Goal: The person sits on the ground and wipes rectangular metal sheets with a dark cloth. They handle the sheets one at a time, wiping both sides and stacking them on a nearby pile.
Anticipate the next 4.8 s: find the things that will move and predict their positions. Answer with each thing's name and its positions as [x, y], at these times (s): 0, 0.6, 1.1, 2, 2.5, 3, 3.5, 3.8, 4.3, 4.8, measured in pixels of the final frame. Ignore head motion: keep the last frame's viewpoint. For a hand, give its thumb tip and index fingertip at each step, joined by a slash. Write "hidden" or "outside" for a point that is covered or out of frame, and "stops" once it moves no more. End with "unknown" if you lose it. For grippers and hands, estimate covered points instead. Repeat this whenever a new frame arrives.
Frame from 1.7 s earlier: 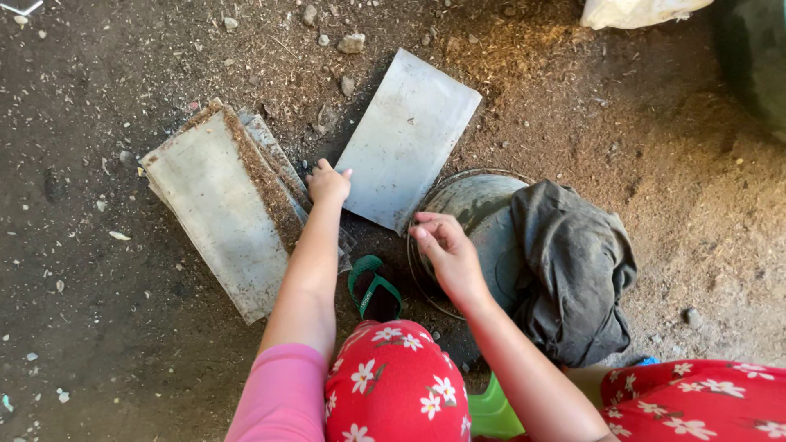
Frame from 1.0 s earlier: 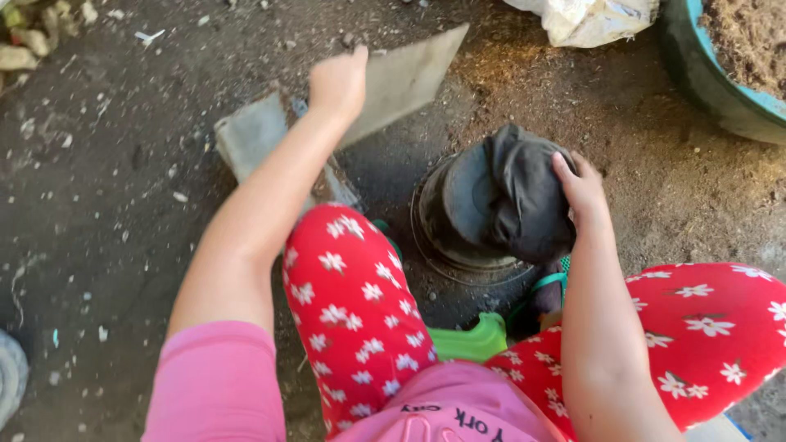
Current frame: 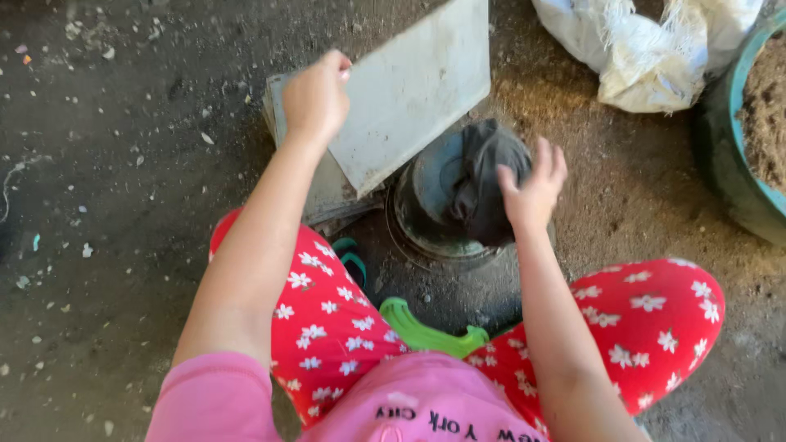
rectangular metal sheet: [408, 92] [452, 173] [495, 163] [474, 181] [490, 167] [468, 173] [439, 171] [439, 171] [439, 171] [463, 164]
dark cloth: [494, 180] [522, 124] [419, 183] [639, 119] [425, 180] [662, 162] [526, 123] [697, 147] [644, 151] [647, 139]
left hand: [340, 73]/[345, 69] [404, 142]/[404, 135] [405, 216]/[408, 209] [401, 217]/[397, 217] [388, 198]/[387, 207] [390, 187]/[375, 185] [539, 97]/[587, 104] [539, 64]/[583, 62] [645, 49]/outside [389, 157]/[374, 129]
right hand: [502, 172]/[542, 142] [538, 140]/[540, 95] [410, 218]/[400, 187] [629, 112]/[638, 91] [413, 218]/[403, 192] [663, 155]/[667, 131] [554, 177]/[545, 147] [685, 132]/[698, 104] [681, 134]/[685, 104] [701, 119]/[681, 97]

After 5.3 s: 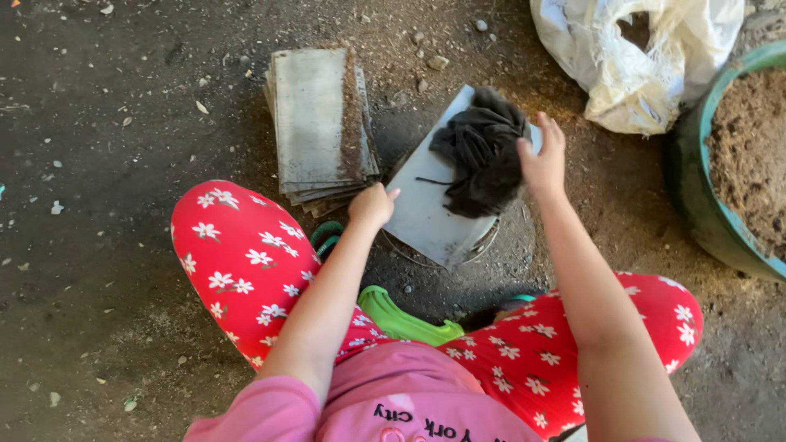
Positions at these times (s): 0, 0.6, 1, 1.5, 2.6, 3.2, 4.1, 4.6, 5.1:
rectangular metal sheet: [442, 190] [481, 175] [465, 184] [456, 185] [445, 182] [448, 185] [469, 190] [447, 184] [455, 179]
dark cloth: [481, 153] [428, 185] [548, 144] [608, 161] [493, 159] [479, 126] [433, 153] [557, 198] [593, 180]
left hand: [398, 194]/[380, 195] [392, 188]/[388, 186] [398, 193]/[392, 190] [457, 319]/[470, 312] [382, 174]/[377, 182] [380, 157]/[375, 169] [368, 167]/[372, 182] [377, 165]/[372, 175] [368, 149]/[370, 161]
right hand: [522, 135]/[546, 107] [444, 206]/[424, 192] [556, 136]/[557, 118] [627, 147]/[637, 130] [481, 165]/[486, 138] [466, 141]/[460, 124] [404, 170]/[398, 164] [534, 206]/[540, 184] [587, 179]/[599, 152]

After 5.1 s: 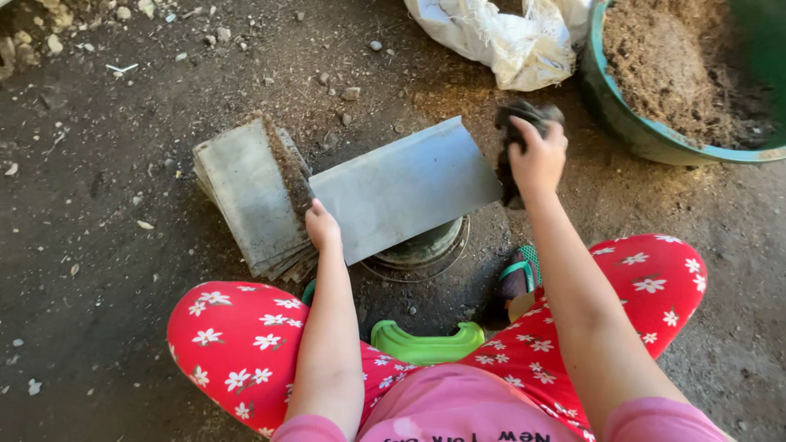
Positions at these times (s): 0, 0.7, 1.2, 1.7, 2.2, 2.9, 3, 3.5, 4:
rectangular metal sheet: [405, 190] [407, 199] [417, 153] [420, 155] [432, 186] [399, 188] [412, 185] [405, 206] [410, 188]
dark cloth: [522, 145] [473, 137] [442, 36] [558, 116] [533, 164] [440, 154] [384, 175] [425, 161] [535, 150]
left hand: [314, 197]/[321, 206] [338, 198]/[332, 201] [351, 152]/[344, 143] [326, 168]/[324, 163] [367, 221]/[378, 214] [324, 199]/[328, 206] [328, 202]/[328, 208] [331, 231]/[333, 238] [332, 215]/[334, 225]
right hand: [517, 146]/[516, 120] [451, 138]/[449, 124] [451, 75]/[427, 30] [541, 117]/[537, 94] [552, 141]/[557, 117] [443, 137]/[429, 105] [384, 168]/[366, 141] [421, 184]/[407, 170] [529, 143]/[525, 120]

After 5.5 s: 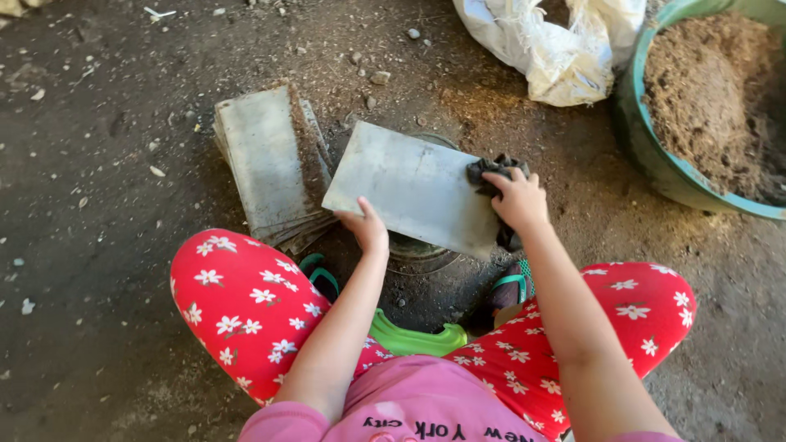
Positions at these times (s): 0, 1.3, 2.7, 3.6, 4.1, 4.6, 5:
rectangular metal sheet: [415, 189] [463, 132] [474, 159] [422, 163] [443, 179] [430, 194] [426, 184]
dark cloth: [501, 190] [461, 247] [438, 246] [471, 179] [402, 184] [523, 183] [447, 202]
left hand: [356, 190]/[324, 207] [394, 164]/[378, 141] [398, 185]/[389, 179] [366, 184]/[343, 174] [359, 198]/[349, 194] [358, 199]/[354, 205] [351, 196]/[347, 204]
right hand: [500, 196]/[489, 170] [454, 240]/[430, 222] [439, 229]/[436, 203] [495, 169]/[497, 162] [358, 209]/[350, 173] [507, 189]/[510, 163] [408, 220]/[400, 193]

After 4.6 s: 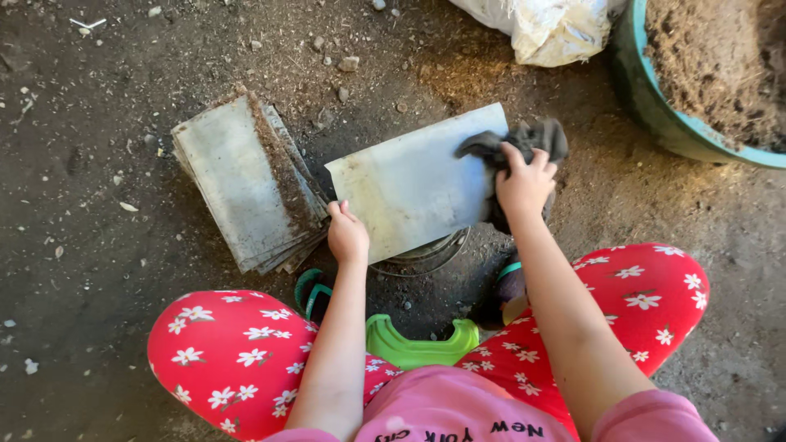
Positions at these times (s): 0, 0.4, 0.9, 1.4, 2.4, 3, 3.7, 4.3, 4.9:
rectangular metal sheet: [420, 184] [414, 174] [427, 178] [443, 175] [421, 149] [415, 153] [413, 76] [272, 18] outside
dark cloth: [518, 162] [438, 196] [587, 152] [393, 165] [610, 71] [514, 83] [513, 93] [413, 171] [413, 177]
left hand: [344, 202]/[341, 208] [336, 200]/[333, 208] [341, 193]/[340, 198] [340, 192]/[337, 201] [341, 176]/[333, 182] [344, 177]/[335, 174] [327, 173]/[318, 162] [313, 162]/[294, 158] [433, 166]/[431, 152]
right hand: [502, 170]/[502, 141] [400, 221]/[387, 195] [590, 131]/[602, 95] [358, 202]/[341, 177] [635, 51]/[645, 12] [511, 85]/[495, 66] [555, 62]/[560, 37] [426, 161]/[438, 131] outside

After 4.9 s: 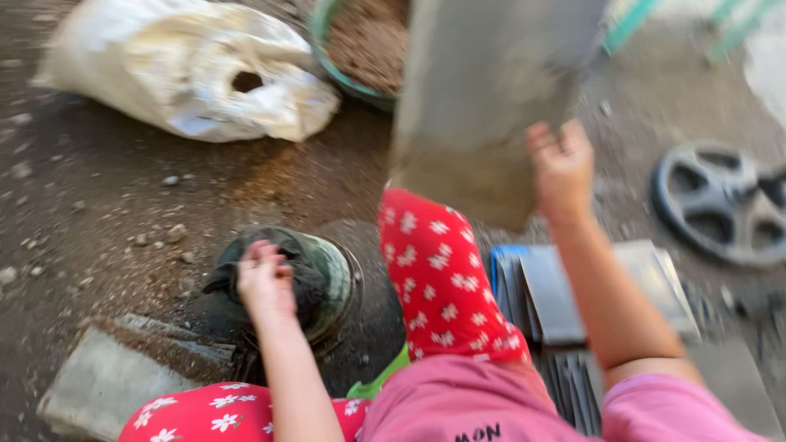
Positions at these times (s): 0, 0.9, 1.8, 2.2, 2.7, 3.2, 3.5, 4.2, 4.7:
rectangular metal sheet: [491, 98] [634, 309] hidden hidden hidden hidden hidden hidden hidden
metal sheet with dirt-crusted edge: [123, 387] [123, 387] [123, 387] [123, 387] [123, 398] [135, 378] [141, 374] [135, 395] [51, 313]
left hand: [270, 253]/[261, 246] [194, 271]/[187, 264] [209, 371]/[233, 369] [196, 420]/[187, 430] [194, 431]/outside [224, 395]/[195, 432] [228, 362]/[234, 363] [164, 389]/[173, 390] [95, 371]/[88, 377]
right hand: [536, 133]/[536, 120] [656, 336]/[644, 330] [297, 258]/[276, 229] [278, 302]/[254, 281] [280, 304]/[256, 283] [278, 305]/[254, 283] [277, 306]/[253, 285] stops

